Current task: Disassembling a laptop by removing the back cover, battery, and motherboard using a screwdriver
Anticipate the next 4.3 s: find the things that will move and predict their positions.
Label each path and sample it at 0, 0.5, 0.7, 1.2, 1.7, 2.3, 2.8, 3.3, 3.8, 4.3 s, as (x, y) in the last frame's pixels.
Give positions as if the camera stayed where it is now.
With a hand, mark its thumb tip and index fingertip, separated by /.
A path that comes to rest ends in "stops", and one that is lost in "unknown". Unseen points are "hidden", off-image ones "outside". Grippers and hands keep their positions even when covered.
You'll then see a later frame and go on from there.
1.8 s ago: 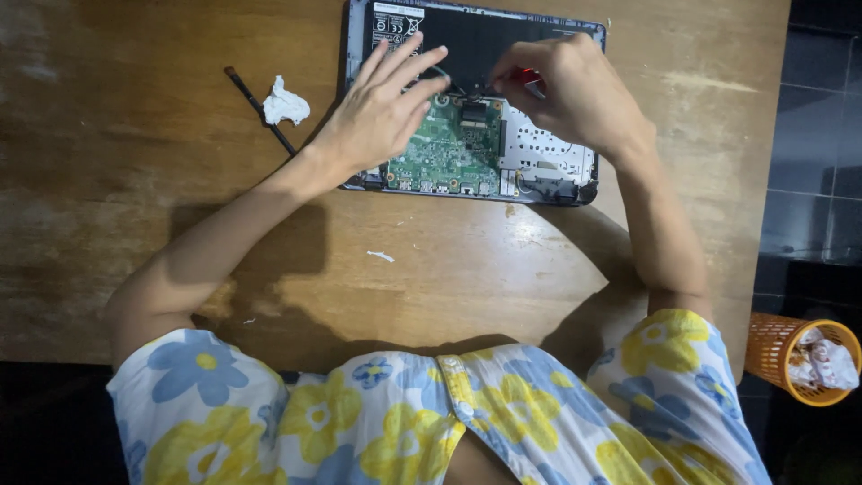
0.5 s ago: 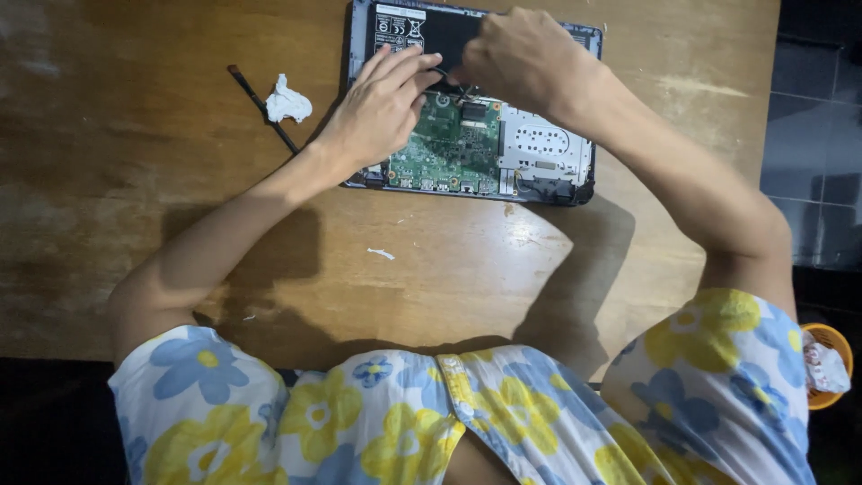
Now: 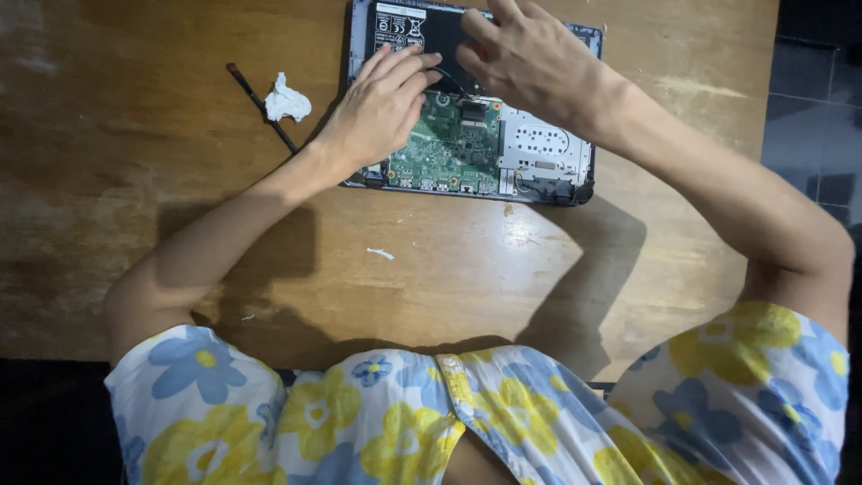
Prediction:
left hand: (421, 97)/(437, 80) (423, 99)/(437, 73) (419, 98)/(437, 74) (420, 97)/(437, 73) (421, 98)/(439, 76) (420, 98)/(437, 74) (421, 97)/(436, 76) (421, 97)/(438, 76) (432, 103)/(437, 89) (441, 112)/(443, 94)
right hand: (481, 69)/(479, 52) (460, 79)/(463, 69) (481, 59)/(494, 65) (484, 69)/(502, 77) (474, 71)/(473, 56) (490, 68)/(493, 66) (476, 74)/(468, 62) (475, 69)/(477, 68) (474, 86)/(484, 80) (455, 106)/(461, 94)

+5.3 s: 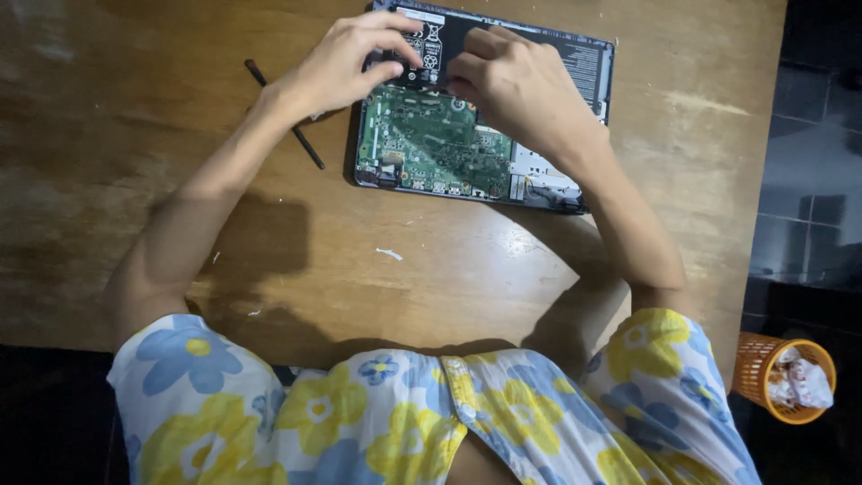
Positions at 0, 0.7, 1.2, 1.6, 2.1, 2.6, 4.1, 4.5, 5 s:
small red-handled screwdriver: (448, 86) (418, 77) (422, 77) (398, 80) (368, 83) (369, 82) (382, 62) (380, 55) hidden
left hand: (400, 68)/(417, 66) (392, 77)/(418, 61) (390, 74)/(419, 62) (367, 62)/(370, 82) (400, 72)/(398, 75) (401, 76)/(397, 70) (411, 75)/(404, 61) (403, 70)/(403, 68) (404, 70)/(407, 65)
right hand: (450, 84)/(460, 78) (426, 74)/(436, 68) (422, 79)/(446, 66) (383, 66)/(394, 59) (383, 81)/(393, 50) (401, 63)/(389, 45) (392, 47)/(396, 28) (389, 54)/(399, 31) (432, 49)/(401, 47)

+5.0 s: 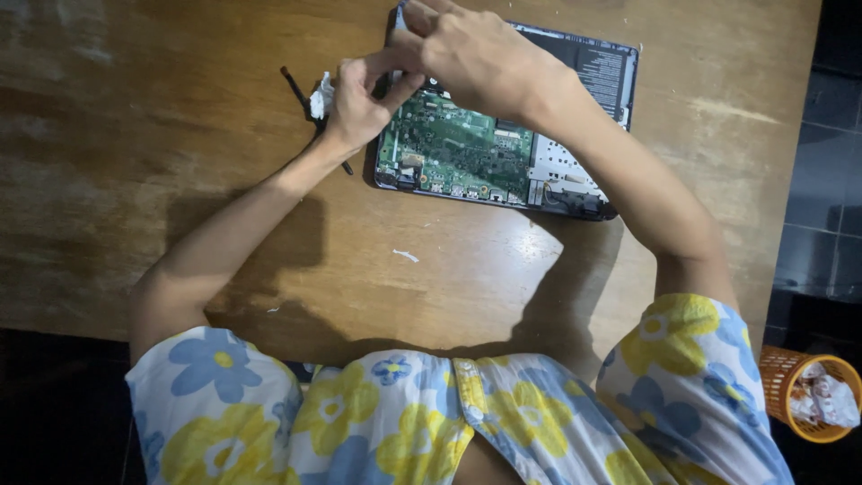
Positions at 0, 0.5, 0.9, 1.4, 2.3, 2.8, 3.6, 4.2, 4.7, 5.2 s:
small red-handled screwdriver: hidden hidden hidden (462, 41) (440, 66) (412, 144) (406, 148) (408, 146) (408, 146) hidden
left hand: (422, 76)/(425, 71) (392, 64)/(406, 55) (390, 59)/(406, 51) (427, 77)/(429, 56) (417, 75)/(419, 60) (403, 60)/(420, 51) (408, 61)/(426, 56) (409, 62)/(427, 57) (403, 86)/(420, 80) (372, 159)/(368, 163)
right hand: (450, 56)/(420, 54) (447, 62)/(394, 42) (428, 65)/(405, 48) (483, 35)/(472, 36) (455, 58)/(445, 61) (419, 141)/(420, 139) (408, 149)/(413, 142) (411, 141)/(414, 142) (410, 137)/(426, 146) (384, 154)/(357, 157)

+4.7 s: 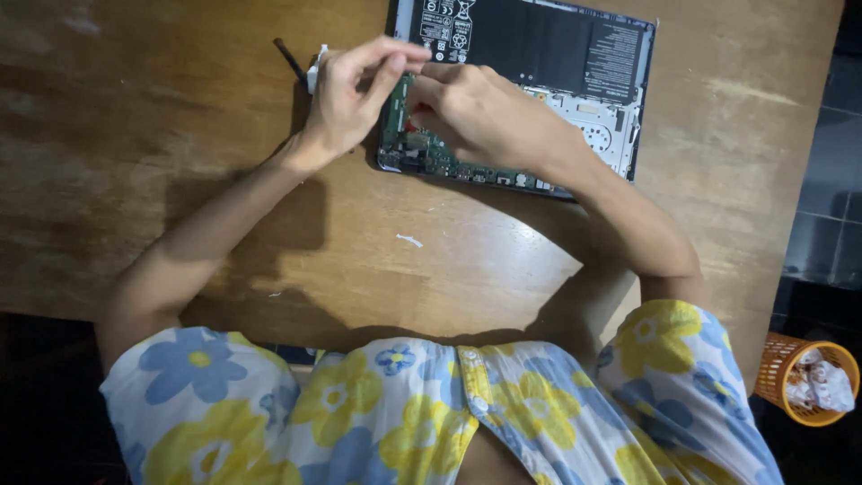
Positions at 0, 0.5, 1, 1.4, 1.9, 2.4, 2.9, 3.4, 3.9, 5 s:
left hand: (407, 60)/(425, 54) (373, 139)/(369, 144) (385, 142)/(359, 143) (396, 129)/(373, 130) (366, 169)/(361, 143) (398, 141)/(383, 130) (383, 136)/(378, 143) (391, 136)/(387, 132) (386, 136)/(375, 142) (401, 144)/(407, 121)
right hand: (414, 116)/(431, 126) (386, 133)/(358, 137) (370, 131)/(355, 122) (359, 108)/(388, 92) (397, 115)/(390, 117) (395, 129)/(381, 109) (396, 135)/(385, 132) (378, 144)/(388, 113) (407, 132)/(391, 130) (410, 115)/(435, 110)

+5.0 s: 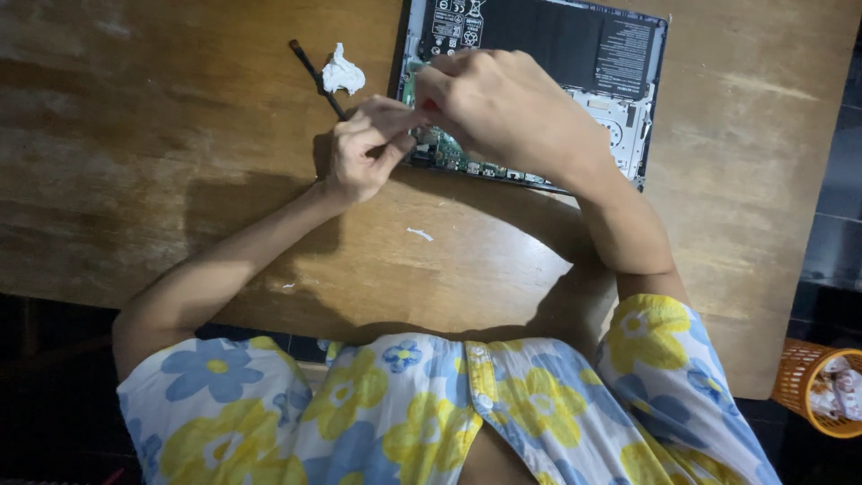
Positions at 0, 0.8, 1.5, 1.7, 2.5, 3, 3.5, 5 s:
small red-handled screwdriver: (430, 108) (443, 131) (444, 137) (444, 137) (446, 137) (468, 121) (500, 118) (526, 153)
left hand: (414, 139)/(420, 116) (436, 155)/(438, 131) (441, 148)/(447, 127) (442, 147)/(449, 132) (452, 142)/(441, 137) (442, 132)/(452, 120) (459, 130)/(456, 120) (511, 175)/(522, 143)
right hand: (423, 108)/(446, 104) (440, 132)/(467, 131) (464, 117)/(467, 129) (452, 147)/(451, 142) (443, 147)/(460, 125) (491, 112)/(484, 106) (524, 99)/(521, 103) (540, 152)/(515, 134)

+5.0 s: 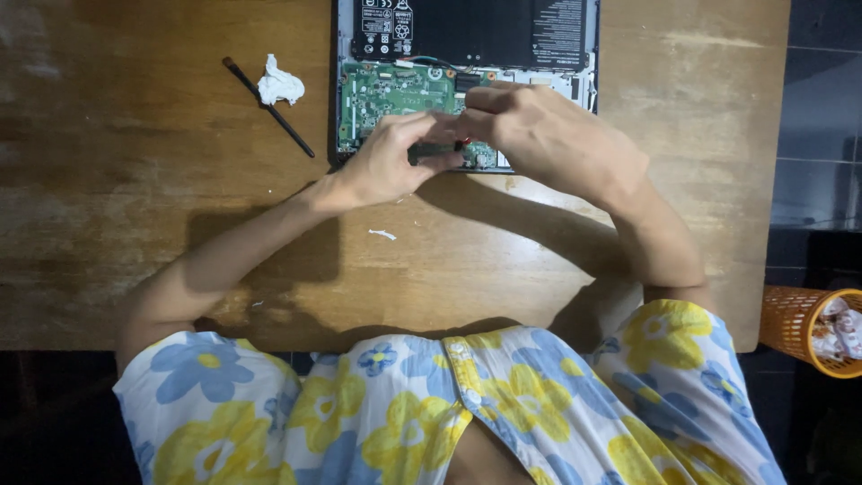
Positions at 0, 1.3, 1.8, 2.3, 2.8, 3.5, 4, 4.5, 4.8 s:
small red-handled screwdriver: (463, 140) (456, 138) (474, 123) (501, 85) (505, 76) (543, 147) stops
left hand: (459, 164)/(464, 130) (477, 162)/(460, 145) (470, 162)/(474, 114) (471, 114)/(475, 89) (476, 62)/(472, 51) (539, 160)/(559, 145) (537, 164)/(549, 148) (535, 167)/(542, 155) (540, 167)/(531, 152)
right hand: (476, 137)/(449, 123) (462, 141)/(461, 126) (480, 117)/(487, 108) (522, 72)/(527, 78) (528, 62)/(524, 64) (547, 143)/(554, 139) (544, 145)/(553, 143) (561, 149)/(536, 144) (526, 167)/(537, 140)

